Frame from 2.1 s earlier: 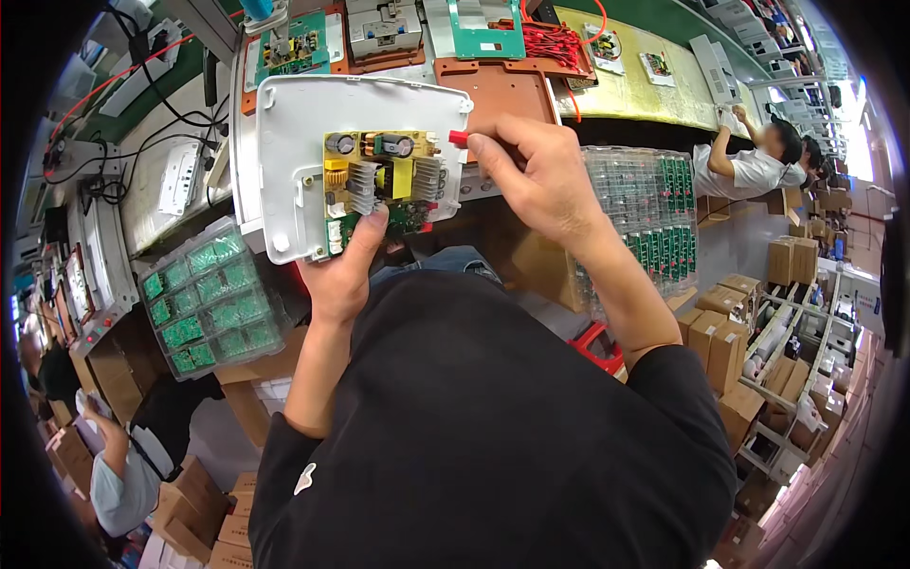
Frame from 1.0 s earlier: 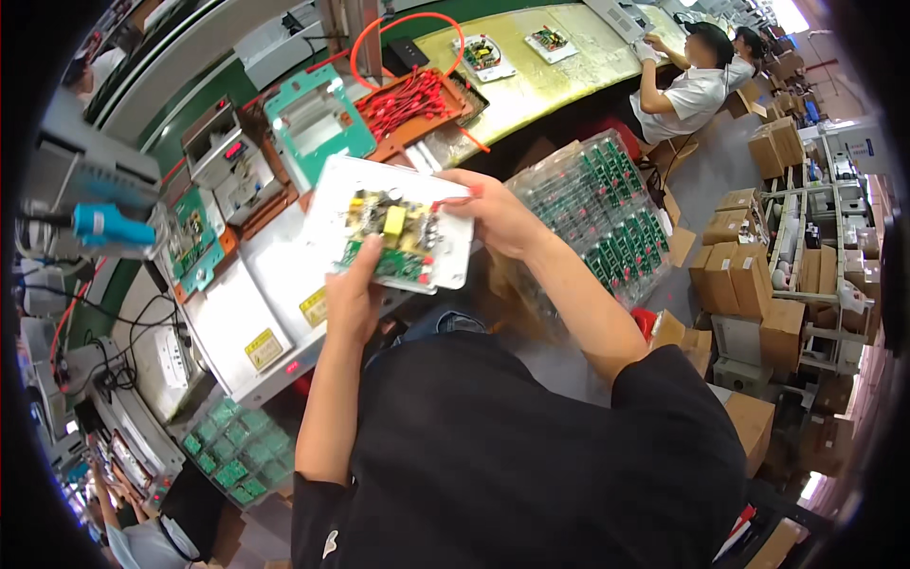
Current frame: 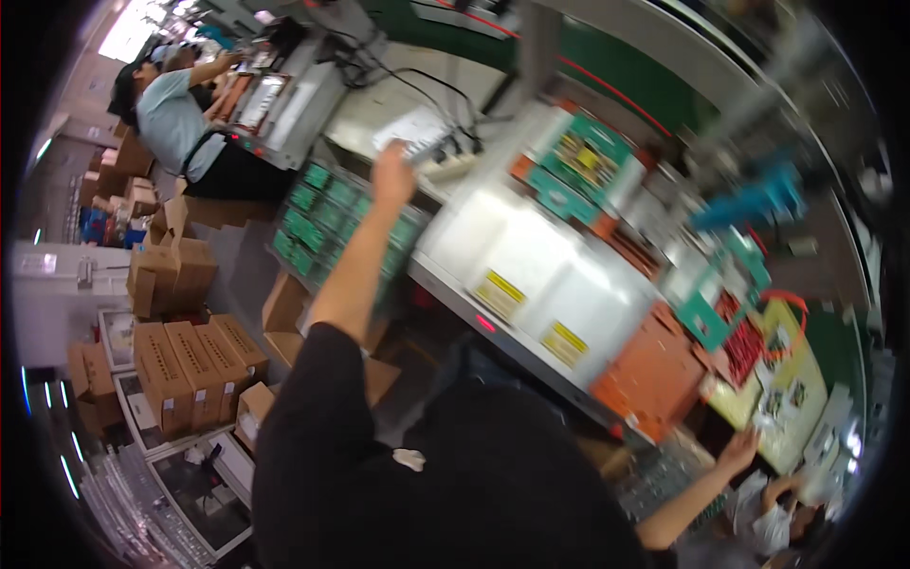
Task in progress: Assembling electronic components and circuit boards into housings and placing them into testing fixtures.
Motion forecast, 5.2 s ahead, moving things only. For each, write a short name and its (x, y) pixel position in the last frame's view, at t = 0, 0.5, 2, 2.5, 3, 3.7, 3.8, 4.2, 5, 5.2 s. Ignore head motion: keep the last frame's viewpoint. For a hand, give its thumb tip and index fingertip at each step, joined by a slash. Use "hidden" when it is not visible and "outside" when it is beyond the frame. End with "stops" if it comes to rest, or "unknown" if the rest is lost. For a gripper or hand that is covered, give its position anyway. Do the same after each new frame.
white plastic housing: (412, 135) (436, 145) (695, 365) stops
green hinged fixture lid: (722, 292) (722, 292) (722, 292) (722, 292) (722, 292) (761, 232) (745, 259) (678, 352) (693, 373) (693, 373)
narrow green circuit board: hidden hidden (736, 503) (691, 374) (680, 386) (680, 383) (668, 371) (679, 428) stops
yellow power supply board: hidden hidden hidden hidden hidden hidden hidden hidden (363, 223) (375, 240)
left hand: (419, 161)/(419, 144) (411, 158)/(411, 146) (614, 304)/(637, 297) (650, 305)/(659, 300) (636, 321)/(645, 315) (666, 379)/(664, 373) (654, 368)/(656, 357) (607, 376)/(616, 362) (405, 237)/(399, 224) (384, 249)/(369, 236)
right hand: (756, 450)/(759, 441) (759, 460)/(768, 445) (734, 491)/(736, 489) (687, 327)/(688, 313) (673, 344)/(682, 330) (796, 211)/(806, 197) (786, 258)/(793, 242) (650, 381)/(656, 364) (636, 398)/(626, 391) (598, 398)/(582, 392)

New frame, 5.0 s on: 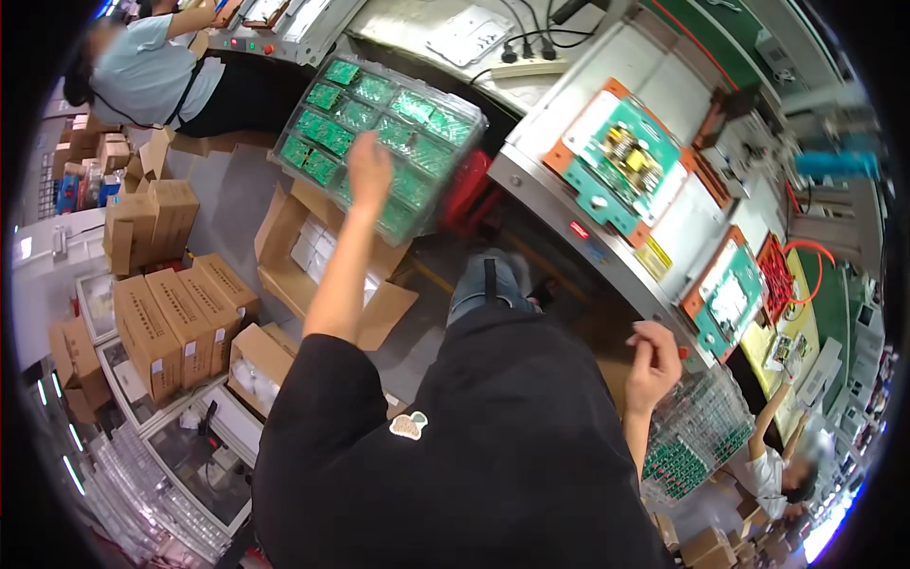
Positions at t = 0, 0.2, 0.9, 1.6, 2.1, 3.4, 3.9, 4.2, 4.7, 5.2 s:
white plastic housing: (469, 34) (469, 34) (469, 34) (469, 34) (469, 34) (464, 55) (424, 35) (396, 77) (413, 115) (512, 171)
white housing with circuit boards: (627, 154) (627, 154) (627, 154) (627, 154) (627, 154) (627, 154) (627, 154) (627, 154) (627, 154) (631, 194)
green hinged fixture lid: (624, 161) (624, 161) (624, 161) (624, 161) (624, 161) (624, 161) (624, 161) (618, 204) (691, 135) (701, 126)
yellow power supply board: (334, 138) (342, 159) (427, 144) (704, 304) (769, 278) stops
left hand: (383, 154)/(377, 140) (350, 170)/(333, 155) (389, 154)/(408, 147) (652, 281)/(668, 266) (589, 289)/(595, 280) (468, 83)/(452, 61) (415, 57)/(404, 51) (379, 97)/(377, 82) (388, 144)/(385, 121) (438, 183)/(463, 160)
right hand: (647, 338)/(641, 330) (618, 337)/(605, 330) (568, 278)/(574, 250) (669, 300)/(683, 283) (654, 348)/(652, 345) (560, 372)/(557, 372) (582, 291)/(592, 298) (556, 249)/(576, 253) (702, 156)/(716, 150) (676, 183)/(672, 180)

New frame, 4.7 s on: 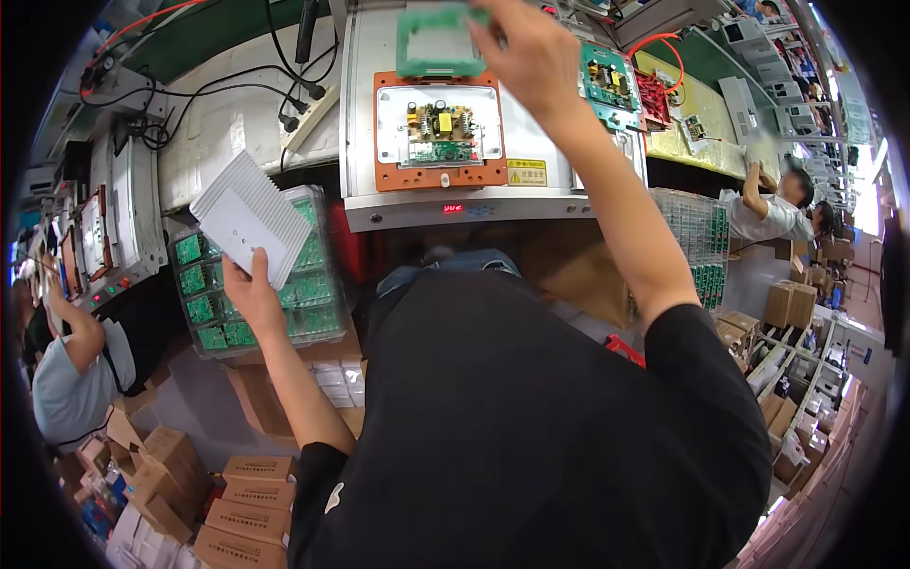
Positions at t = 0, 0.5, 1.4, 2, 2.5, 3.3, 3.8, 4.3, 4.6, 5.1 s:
white plastic housing: (253, 216) (341, 194) (437, 110) stops
white housing with circuit boards: (439, 125) (448, 118) (557, 220) (452, 197) (310, 257) (309, 272) (307, 312) (273, 277) (299, 221) (322, 180)
green hinged fixture lid: (441, 40) (439, 27) (439, 27) (439, 27) (439, 27) (439, 27) (451, 24) (436, 114) (442, 104) (441, 92)
narrow green circuit board: hidden hidden hidden (687, 229) (510, 138) (443, 134) stops
left hand: (258, 250)/(242, 236) (311, 246)/(310, 215) (467, 238)/(468, 192) (426, 208)/(420, 175) (302, 289)/(287, 260) (298, 311)/(284, 282) (305, 351)/(291, 324) (262, 318)/(258, 284) (273, 265)/(268, 232) (304, 232)/(301, 191)
right hand: (474, 41)/(481, 26) (483, 74)/(478, 75) (586, 216)/(585, 212) (671, 233)/(673, 231) (515, 149)/(513, 137) (469, 146)/(457, 135) outside (458, 185)/(449, 175) (453, 169)/(449, 156) (476, 142)/(478, 139)

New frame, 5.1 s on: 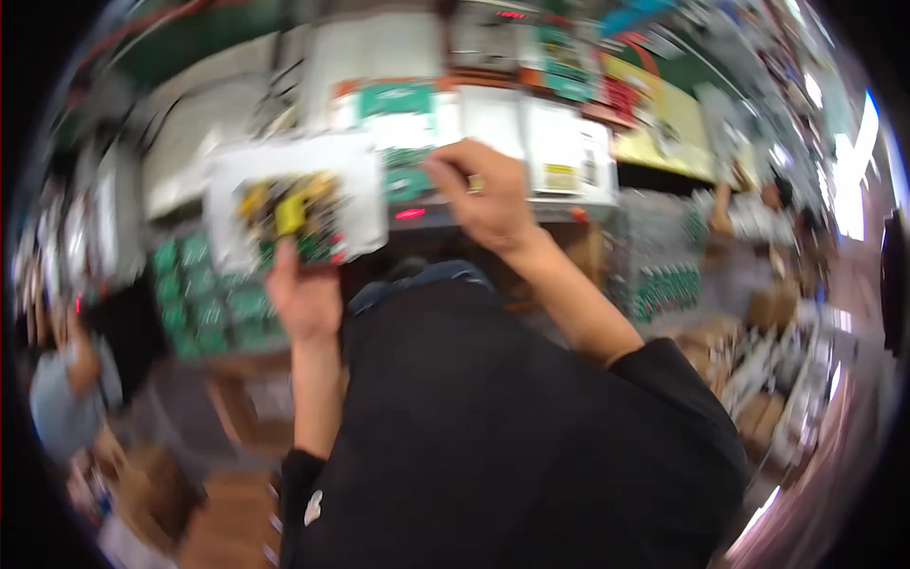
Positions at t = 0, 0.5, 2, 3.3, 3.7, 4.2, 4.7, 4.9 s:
white housing with circuit boards: (296, 202) hidden (480, 150) (664, 131) hidden hidden hidden hidden
yellow power supply board: hidden hidden hidden hidden (197, 313) (280, 283) (286, 178) (385, 137)
red connector wire: hidden (589, 114) (551, 148) hidden hidden hidden hidden hidden
right hand: (433, 171)/(436, 168) (586, 121)/(589, 118) (565, 159)/(569, 155) (667, 139)/(659, 137) (660, 137)/(653, 129) (648, 80)/(639, 71) (474, 153)/(460, 128) (446, 161)/(429, 118)

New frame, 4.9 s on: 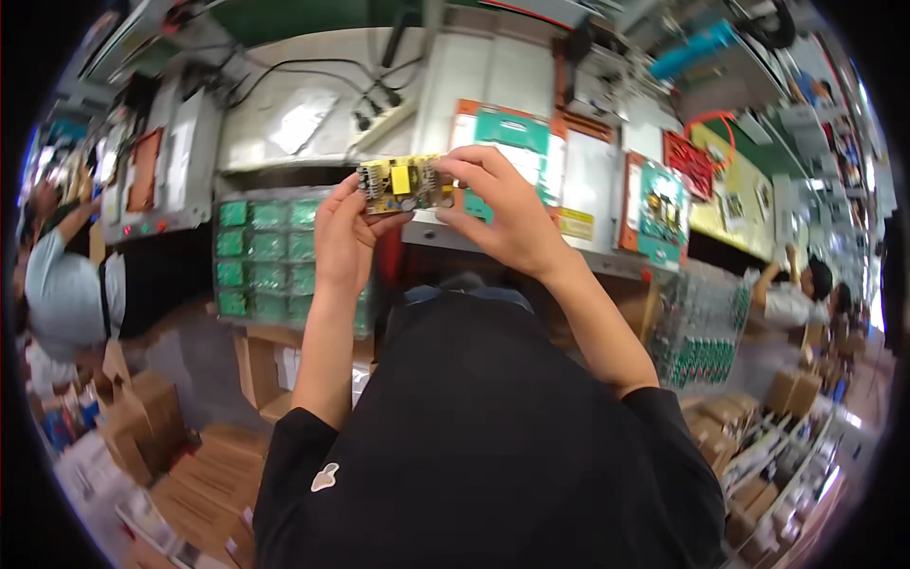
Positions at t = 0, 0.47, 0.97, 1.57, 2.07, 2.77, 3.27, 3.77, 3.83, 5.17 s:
white plastic housing: (658, 209) (658, 209) (658, 209) (658, 209) (658, 209) (658, 209) (658, 209) (658, 209) (673, 215) (560, 234)
green hinged fixture lid: (660, 213) (660, 213) (660, 213) (660, 213) (660, 213) (660, 213) (633, 208) (646, 131) stops
narrow green circuit board: (623, 225) (623, 225) (623, 225) (623, 225) (623, 225) (623, 225) (623, 225) (623, 225) (615, 225) (545, 271)
yellow power supply board: (663, 209) (663, 209) (663, 209) (663, 209) (663, 209) (663, 209) (663, 209) (663, 209) (678, 215) (557, 242)
yellow power supply board: (405, 182) (450, 232) (469, 175) (427, 84) stops
left hand: (359, 188)/(376, 168) (474, 174)/(483, 188) (449, 188)/(455, 163) (423, 187)/(422, 155) (361, 242)/(353, 211) (576, 240)/(561, 234) (520, 256)/(499, 273) (504, 259)/(499, 289) (502, 258)/(497, 289) (506, 258)/(479, 225)
right hand: (455, 208)/(444, 171) (488, 244)/(471, 204) (476, 192)/(483, 167) (512, 181)/(520, 156) (518, 280)/(516, 269) (619, 279)/(617, 271) (585, 249)/(591, 240) (576, 158)/(575, 159) (570, 166)/(569, 164) (608, 128)/(606, 122)

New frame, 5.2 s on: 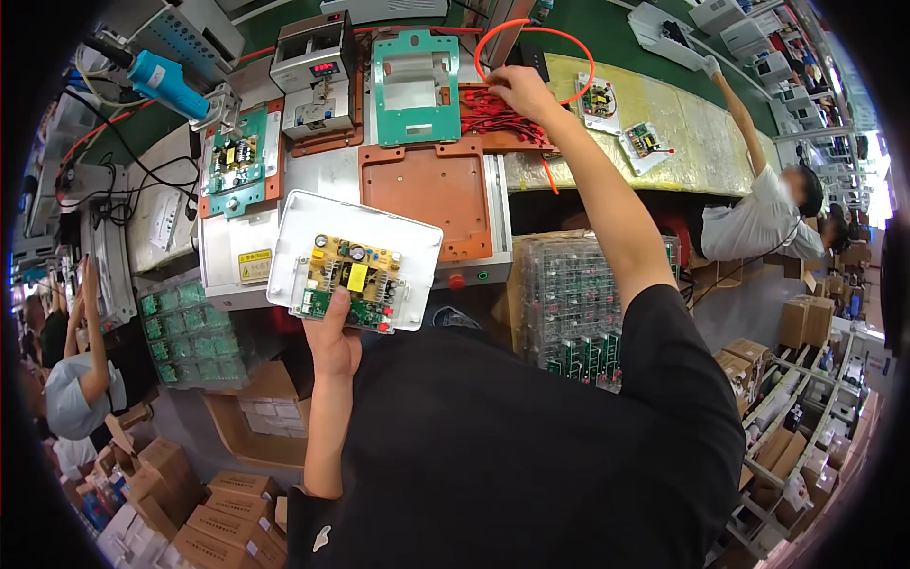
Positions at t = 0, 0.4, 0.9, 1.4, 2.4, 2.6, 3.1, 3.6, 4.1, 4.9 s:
white plastic housing: (355, 262) (352, 248) (339, 245) (345, 276) (643, 129) (655, 114) hidden hidden hidden hidden
white plastic housing: (164, 219) (164, 219) (164, 219) (164, 219) (164, 219) (164, 219) (164, 219) (173, 216) (114, 254) (376, 186)
narrow green circuit board: (348, 309) (340, 296) (348, 297) (356, 332) hidden hidden hidden hidden hidden hidden
yellow power supply board: (354, 272) (348, 257) (353, 248) (380, 272) (643, 121) (657, 109) hidden hidden hidden hidden
red connector wire: (491, 91) (503, 73) (423, 206) (406, 210) (658, 120) hidden hidden hidden hidden hidden
left hand: (340, 291)/(321, 257) (330, 272)/(318, 239) (365, 259)/(323, 221) (378, 294)/(354, 259) (407, 261)/(418, 243) (338, 283)/(344, 257) (158, 248)/(155, 241) (180, 220)/(172, 198) (120, 267)/(111, 255) (363, 228)/(372, 203)
right hand: (491, 88)/(488, 82) (518, 54)/(513, 44) (434, 212)/(432, 196) (417, 225)/(421, 212) (633, 141)/(631, 140) (637, 115)/(634, 123) (579, 186)/(572, 174) (541, 249)/(537, 233) (504, 275)/(498, 259) (633, 260)/(642, 262)

